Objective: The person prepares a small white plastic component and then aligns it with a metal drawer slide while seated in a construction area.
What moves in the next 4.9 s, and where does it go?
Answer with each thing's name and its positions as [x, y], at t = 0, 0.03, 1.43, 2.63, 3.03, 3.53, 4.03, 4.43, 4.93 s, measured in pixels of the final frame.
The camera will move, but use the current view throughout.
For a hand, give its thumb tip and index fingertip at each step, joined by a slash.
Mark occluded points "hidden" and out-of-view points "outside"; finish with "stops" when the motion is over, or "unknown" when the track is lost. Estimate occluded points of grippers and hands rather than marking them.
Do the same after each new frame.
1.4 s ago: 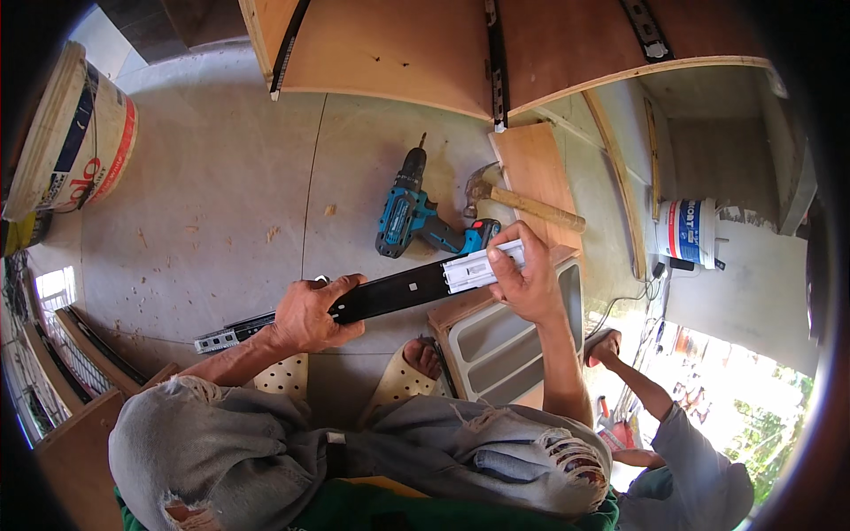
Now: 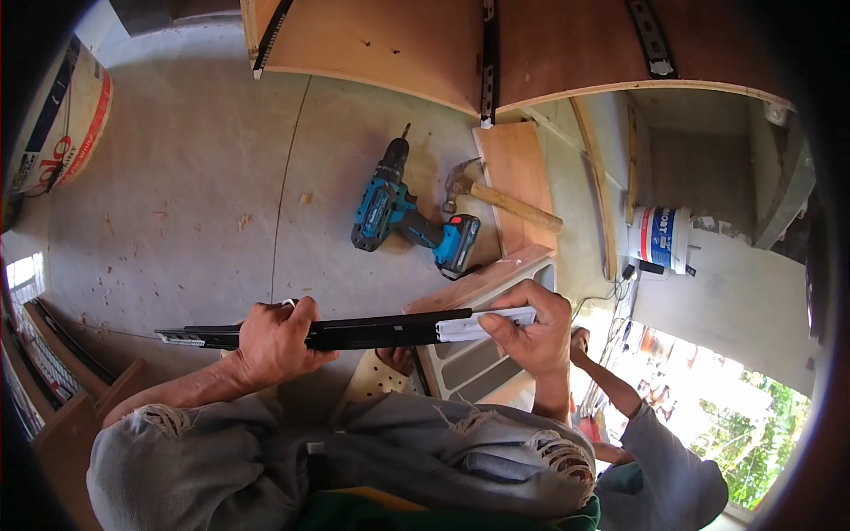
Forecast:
black metal drawer slide with white plastic end: [372, 332] [372, 333] [410, 378] [409, 378] [390, 362] [331, 363] [337, 350] [340, 352] [332, 329]
left hand: [332, 349]/[309, 320] [333, 352]/[310, 320] [422, 404]/[427, 379] [405, 400]/[404, 371] [409, 380]/[406, 367] [398, 318]/[388, 343] [387, 301]/[370, 329] [383, 291]/[367, 320] [327, 267]/[349, 334]
right hand: [482, 318]/[498, 311] [483, 319]/[499, 313] [453, 376]/[484, 374] [432, 383]/[456, 370] [428, 348]/[453, 341] [410, 298]/[425, 283] [417, 297]/[419, 268] [409, 281]/[418, 262] [415, 257]/[404, 254]

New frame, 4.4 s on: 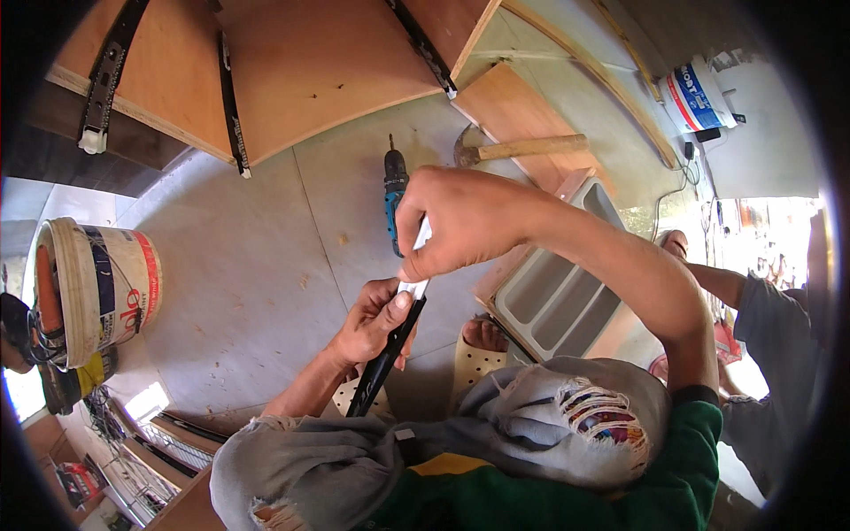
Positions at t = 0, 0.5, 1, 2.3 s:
black metal drawer slide with white plastic end: [388, 353] [365, 337] [375, 327] [413, 307]
left hand: [401, 290]/[412, 318] [348, 291]/[394, 335] [377, 299]/[385, 281] [406, 306]/[402, 297]
right hand: [414, 273]/[426, 252] [393, 255]/[396, 254] [399, 239]/[417, 246] [420, 238]/[438, 244]

